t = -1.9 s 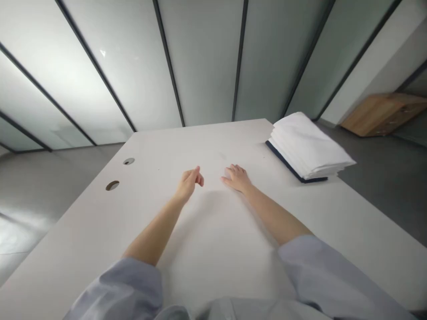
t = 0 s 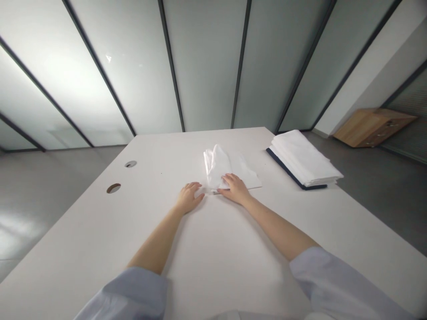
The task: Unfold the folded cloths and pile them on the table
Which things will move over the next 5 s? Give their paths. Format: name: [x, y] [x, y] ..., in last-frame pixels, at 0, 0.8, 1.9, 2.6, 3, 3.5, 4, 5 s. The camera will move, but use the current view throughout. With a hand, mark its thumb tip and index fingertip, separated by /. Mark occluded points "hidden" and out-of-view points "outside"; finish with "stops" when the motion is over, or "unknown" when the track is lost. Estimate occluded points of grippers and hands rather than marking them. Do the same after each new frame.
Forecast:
white cloth: [228, 169] [222, 176] [210, 178] [200, 182] [199, 182] [198, 183] [201, 183] [206, 181]
left hand: [202, 195]/[202, 186] [204, 198]/[206, 189] [177, 177]/[183, 178] [161, 176]/[155, 172] [187, 189]/[182, 181] [190, 190]/[185, 182] [191, 189]/[183, 175] [151, 198]/[148, 197]
right hand: [218, 190]/[220, 179] [251, 173]/[249, 174] [240, 174]/[238, 178] [225, 186]/[228, 193] [235, 182]/[236, 174] [235, 182]/[236, 178] [226, 182]/[223, 183] [237, 184]/[242, 182]

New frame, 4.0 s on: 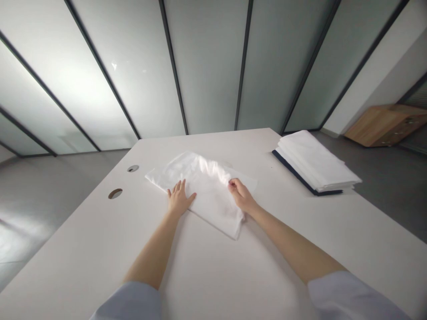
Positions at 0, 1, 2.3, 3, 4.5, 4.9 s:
white cloth: [203, 188] [208, 186] [176, 193] [141, 204] [114, 213] [114, 213]
white cloth: [317, 157] [317, 157] [317, 157] [317, 157] [308, 155] [240, 186]
left hand: [194, 194]/[185, 180] [153, 204]/[150, 202] [162, 191]/[172, 187] [153, 196]/[140, 186] [223, 198]/[224, 191] [231, 206]/[223, 184]
right hand: [230, 187]/[227, 188] [242, 189]/[248, 186] [254, 183]/[252, 186] [251, 187]/[250, 190] [329, 164]/[331, 161] [244, 186]/[238, 181]

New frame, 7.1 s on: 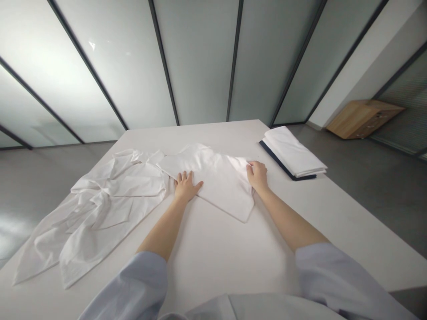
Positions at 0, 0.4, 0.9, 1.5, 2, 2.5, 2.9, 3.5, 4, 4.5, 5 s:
white cloth: [212, 178] [214, 178] [214, 177] [218, 175] [218, 182] [219, 182] [167, 148] [129, 176] [121, 180] stops
left hand: [201, 183]/[191, 171] [203, 187]/[210, 180] [201, 181]/[204, 179] [188, 177]/[187, 180] [207, 188]/[208, 166] [206, 182]/[207, 179] [155, 152]/[152, 148] [126, 189]/[115, 175] [201, 188]/[200, 177] stops
right hand: [247, 166]/[243, 165] [223, 181]/[219, 186] [231, 175]/[226, 174] [241, 166]/[246, 161] [218, 169]/[212, 173] [259, 159]/[255, 165] [258, 165]/[257, 169] [254, 167]/[253, 171] [253, 168]/[252, 172] [289, 155]/[290, 150] [298, 153]/[299, 147]

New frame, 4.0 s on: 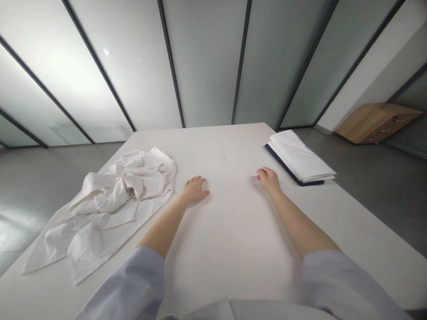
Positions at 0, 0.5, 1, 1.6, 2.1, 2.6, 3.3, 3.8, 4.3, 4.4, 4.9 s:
white cloth: [300, 155] [299, 151] [294, 151] [225, 169] [225, 167] [221, 168] [215, 170] [214, 180] [217, 175] [219, 175] [221, 176]
left hand: [206, 190]/[204, 179] [204, 186]/[204, 181] [205, 187]/[205, 181] [213, 188]/[207, 173] [221, 195]/[216, 188] [205, 187]/[209, 179] [201, 188]/[203, 175] [179, 173]/[180, 169] unknown
right hand: [258, 171]/[257, 175] [296, 159]/[298, 154] [305, 158]/[307, 152] [224, 178]/[223, 171] [255, 165]/[254, 170] [245, 169]/[243, 173] [255, 166]/[252, 170] [240, 173]/[238, 174] [235, 177]/[239, 172] [238, 177]/[242, 174] [251, 174]/[253, 170]

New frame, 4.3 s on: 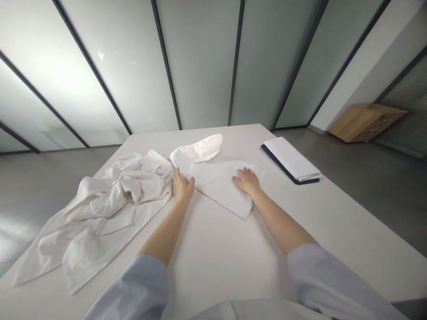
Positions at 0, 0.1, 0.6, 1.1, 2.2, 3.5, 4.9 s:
white cloth: [215, 176] [217, 176] [219, 177] [218, 178] [216, 181] [225, 183] [125, 181]
right hand: [234, 178]/[237, 173] [236, 177]/[240, 174] [249, 174]/[251, 170] [242, 172]/[239, 169] [235, 173]/[236, 171] [254, 168]/[251, 171] [254, 170]/[252, 172]

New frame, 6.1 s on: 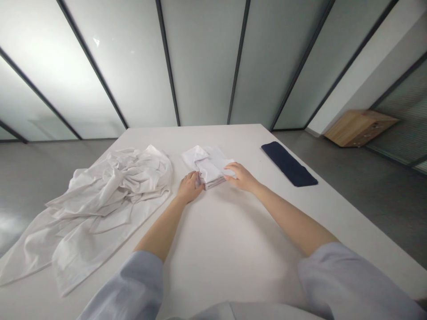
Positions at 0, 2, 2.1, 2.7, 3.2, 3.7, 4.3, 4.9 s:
white cloth: [209, 165] [212, 177] [213, 179] [214, 178] [214, 184] [219, 177] [216, 190] [187, 158]
left hand: [202, 185]/[200, 174] [186, 170]/[186, 168] [189, 175]/[187, 178] [201, 185]/[196, 173] [204, 188]/[210, 185] [191, 179]/[191, 180] [210, 190]/[215, 178] [172, 155]/[174, 147]
right hand: [224, 178]/[221, 171] [228, 179]/[229, 179] [232, 178]/[233, 181] [244, 168]/[241, 165] [222, 180]/[217, 178] [243, 168]/[246, 167] [216, 180]/[216, 191] [248, 171]/[246, 176]

